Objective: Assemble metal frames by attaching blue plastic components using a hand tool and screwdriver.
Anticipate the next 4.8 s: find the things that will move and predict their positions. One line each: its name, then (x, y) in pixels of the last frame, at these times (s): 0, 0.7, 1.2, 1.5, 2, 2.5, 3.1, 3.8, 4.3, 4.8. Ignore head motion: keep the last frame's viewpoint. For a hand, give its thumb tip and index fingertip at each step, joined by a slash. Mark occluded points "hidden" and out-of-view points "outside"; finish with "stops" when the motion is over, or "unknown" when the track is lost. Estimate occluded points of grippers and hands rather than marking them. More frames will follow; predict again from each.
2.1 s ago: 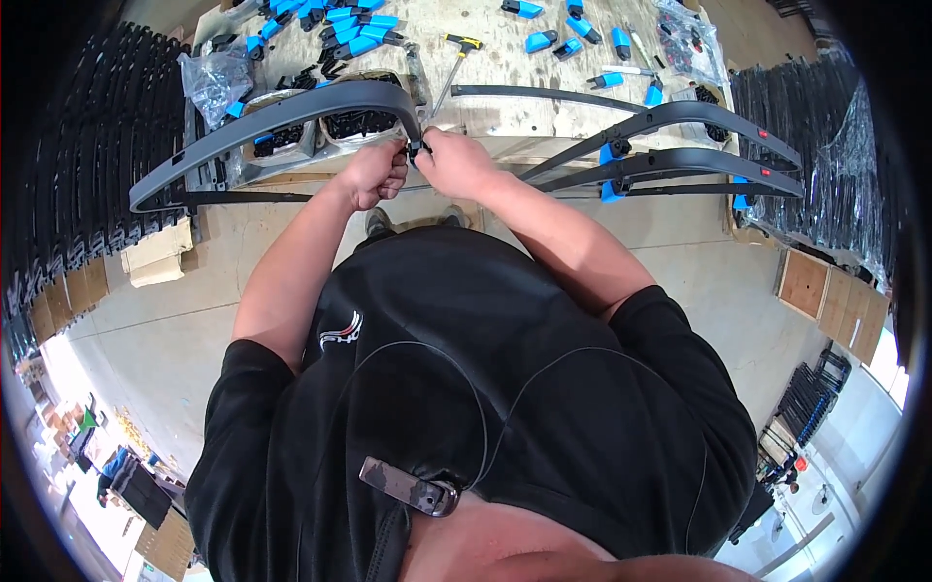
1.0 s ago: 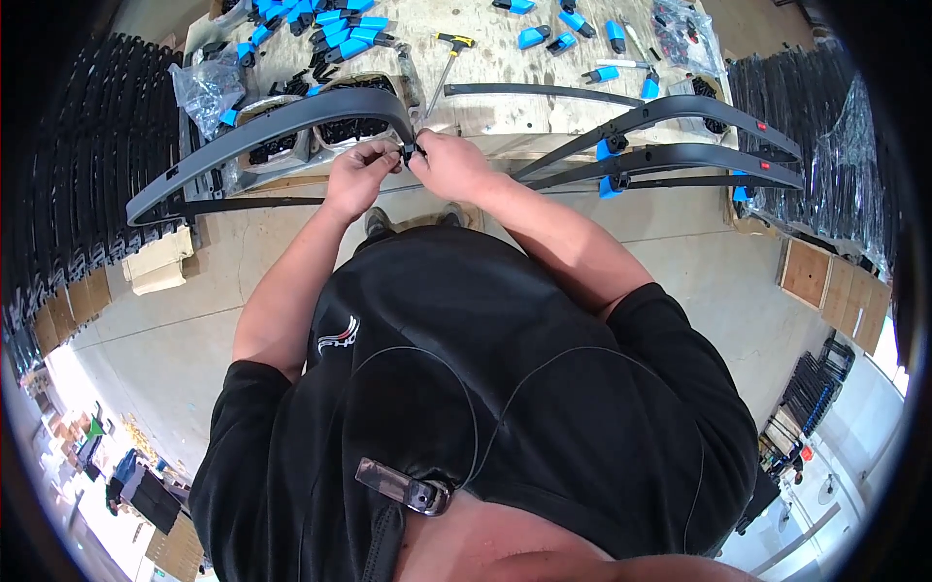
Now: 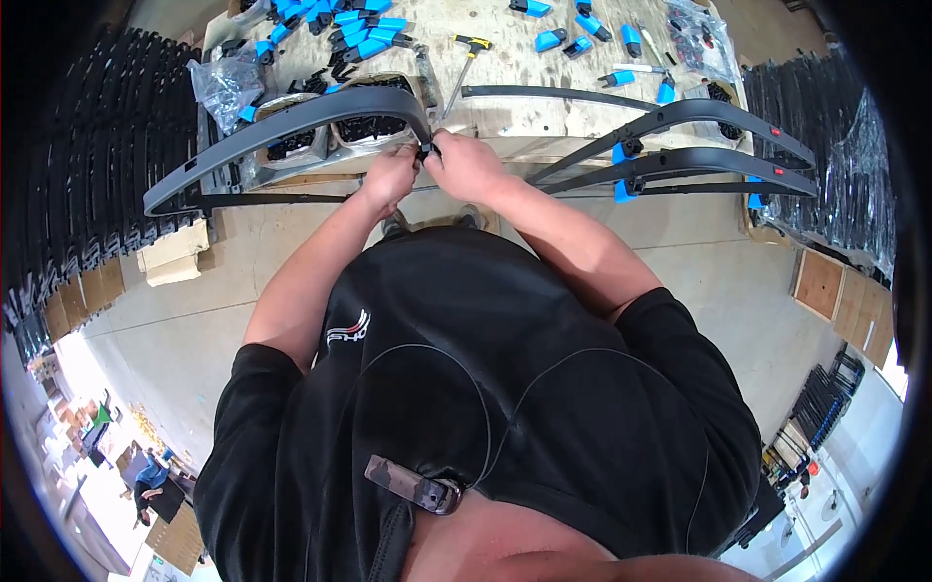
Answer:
blue and black plastic component: (274, 141) (278, 156) (281, 166) (254, 229) (224, 241) (218, 237) (221, 222) (220, 227) (220, 226) (196, 229)
small black bolt: hidden hidden hidden hidden hidden (220, 234) (213, 210) (214, 210) (214, 213) hidden
left hand: (413, 144)/(419, 164) (292, 132)/(282, 120) (289, 170)/(289, 151) (259, 244)/(266, 209) (231, 255)/(231, 241) (215, 230)/(222, 225) (207, 211)/(210, 212) (212, 219)/(217, 214) (216, 234)/(214, 212) (217, 246)/(214, 230)
right hand: (430, 160)/(442, 151) (479, 185)/(481, 195) (341, 206)/(337, 216) (266, 208)/(261, 209) (229, 221)/(227, 237) (217, 244)/(230, 235) (225, 233)/(235, 217) (223, 233)/(232, 222) (223, 229)/(232, 219) (220, 199)/(213, 220)

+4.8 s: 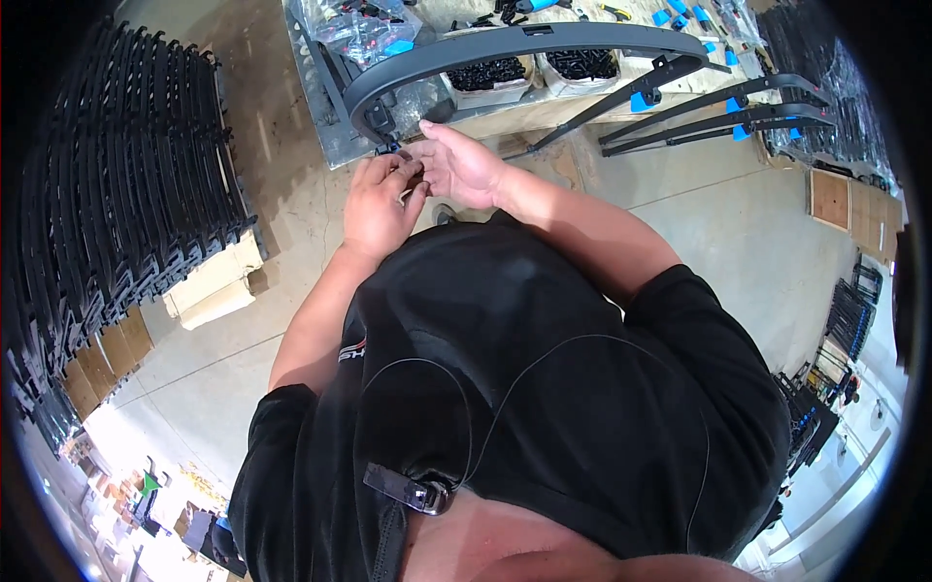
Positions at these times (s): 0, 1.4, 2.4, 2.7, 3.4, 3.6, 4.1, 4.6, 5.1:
left hand: (420, 188)/(417, 164) (376, 166)/(367, 159) (381, 157)/(371, 166) stops
right hand: (427, 123)/(395, 159) (411, 157)/(409, 157) (391, 139)/(399, 153) (396, 149)/(399, 141) (390, 136)/(398, 159) (395, 132)/(402, 152) (394, 140)/(398, 164) (394, 136)/(397, 152) (395, 137)/(396, 152)

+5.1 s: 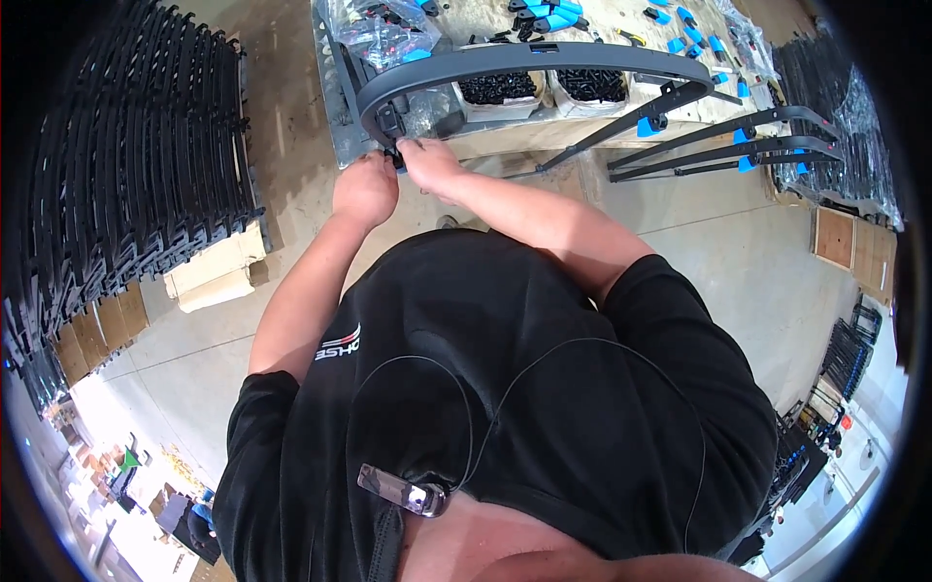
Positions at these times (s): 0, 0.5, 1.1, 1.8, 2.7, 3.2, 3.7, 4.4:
silver ratchet wrench: hidden hidden hidden hidden (637, 49) (637, 49) (637, 49) (662, 62)
left hand: (388, 161)/(379, 169) (388, 160)/(379, 169) (354, 122)/(354, 128) (351, 92)/(354, 92) (352, 182)/(357, 187) (411, 273)/(401, 275) (440, 265)/(431, 269) (441, 263)/(435, 267)
right hand: (404, 143)/(404, 158) (401, 139)/(401, 148) (567, 214)/(571, 227) (546, 280)/(541, 274) (605, 231)/(596, 243) (613, 198)/(614, 203) (614, 56)/(617, 59) (622, 67)/(628, 64)

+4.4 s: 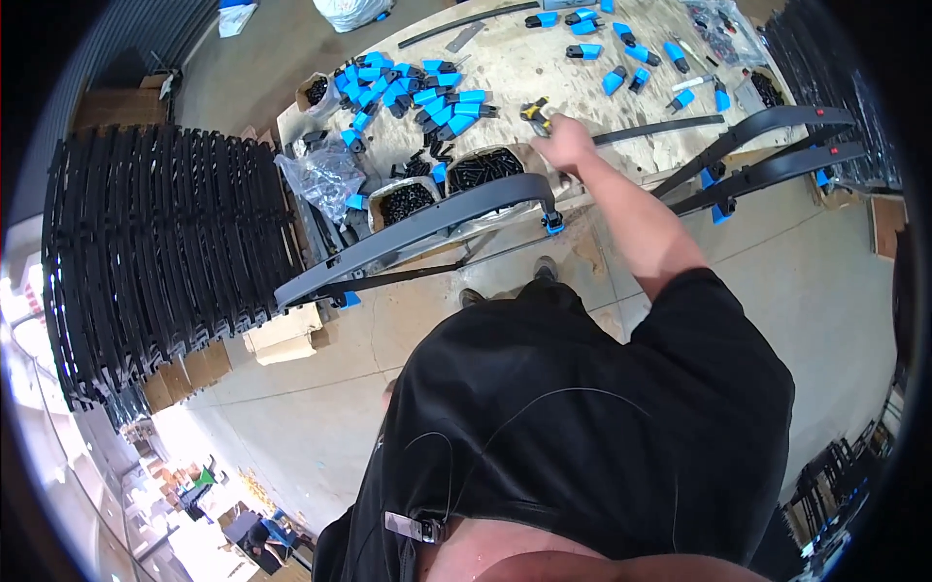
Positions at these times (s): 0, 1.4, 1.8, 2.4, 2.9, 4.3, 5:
yellow and black T-handle hex key: (534, 113) (325, 322) (328, 302) (331, 294) (332, 297) (326, 304) (327, 303)
silver ratchet wrench: (550, 137) (416, 362) (406, 365) (437, 361) (432, 359) hidden (342, 337)
left hand: (405, 362)/(405, 363) (307, 312)/(320, 310) (326, 291)/(329, 293) (334, 286)/(328, 288) (334, 291)/(330, 288) (333, 292)/(338, 299) (333, 291)/(337, 298)
right hand: (538, 144)/(552, 132) (463, 335)/(464, 330) (457, 341)/(460, 333) (483, 346)/(490, 335) (481, 338)/(489, 329) (367, 316)/(378, 309) (353, 323)/(360, 320)

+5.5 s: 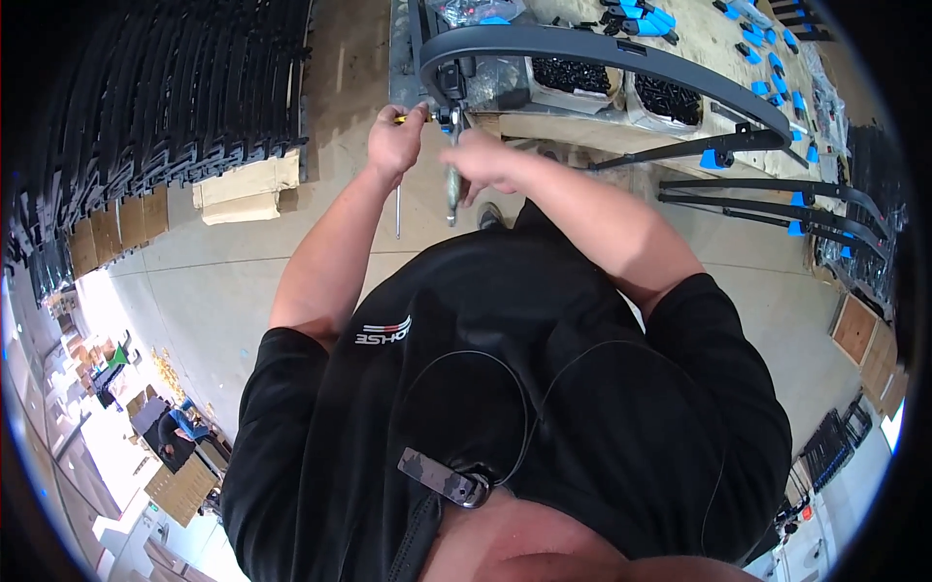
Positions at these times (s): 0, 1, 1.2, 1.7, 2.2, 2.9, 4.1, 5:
yellow and black T-handle hex key: (403, 122) (408, 121) (405, 124) (410, 124) (406, 123) (406, 126) (701, 194) (722, 155)
silver ratchet wrench: (454, 167) (461, 161) (462, 163) (462, 170) (464, 146) (467, 151) (672, 186) (683, 186)
left hand: (425, 107)/(417, 121) (428, 105)/(412, 113) (426, 113)/(411, 122) (428, 108)/(411, 118) (426, 111)/(397, 109) (438, 145)/(429, 149) (678, 191)/(673, 187) (713, 176)/(694, 152)
right hand: (449, 149)/(458, 154) (448, 168)/(455, 167) (447, 168)/(461, 168) (443, 168)/(452, 169) (446, 185)/(469, 156) (457, 162)/(464, 159) (690, 192)/(673, 180) (731, 150)/(715, 148)

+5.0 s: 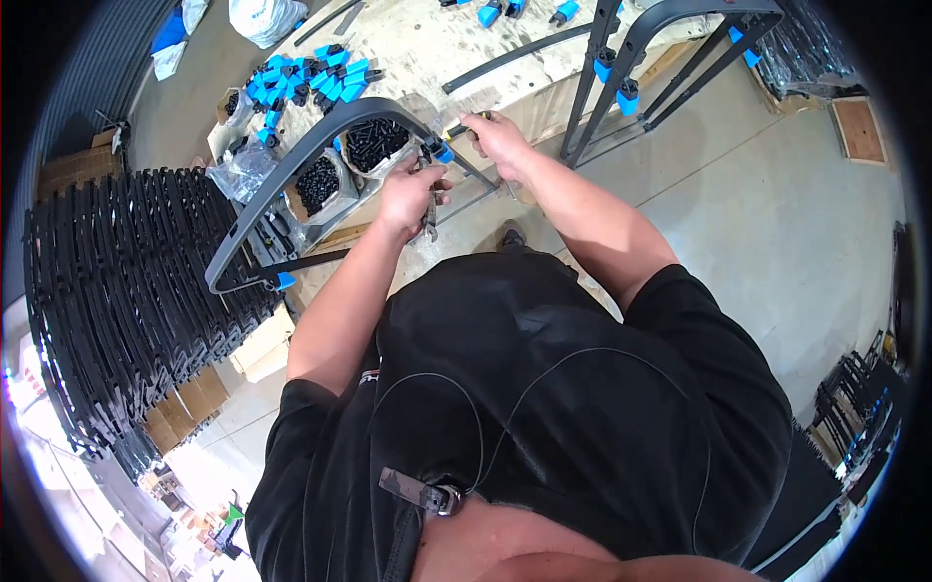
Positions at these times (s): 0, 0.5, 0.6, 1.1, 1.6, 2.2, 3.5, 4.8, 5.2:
silver ratchet wrench: (430, 201) (446, 190) (452, 186) (445, 174) (463, 193) (446, 174) (456, 191) stops
left hand: (440, 170)/(431, 158) (452, 190)/(447, 187) (451, 184)/(441, 183) (443, 159)/(452, 167) (469, 190)/(471, 193) (447, 156)/(464, 164) (463, 190)/(455, 184) (461, 188)/(451, 194) (465, 188)/(442, 183)
right hand: (462, 119)/(463, 126) (458, 121)/(464, 141) (460, 116)/(464, 133) (473, 110)/(471, 131) (447, 124)/(462, 130) (455, 133)/(473, 140) (449, 135)/(468, 138) (449, 138)/(464, 132) (480, 194)/(498, 182)

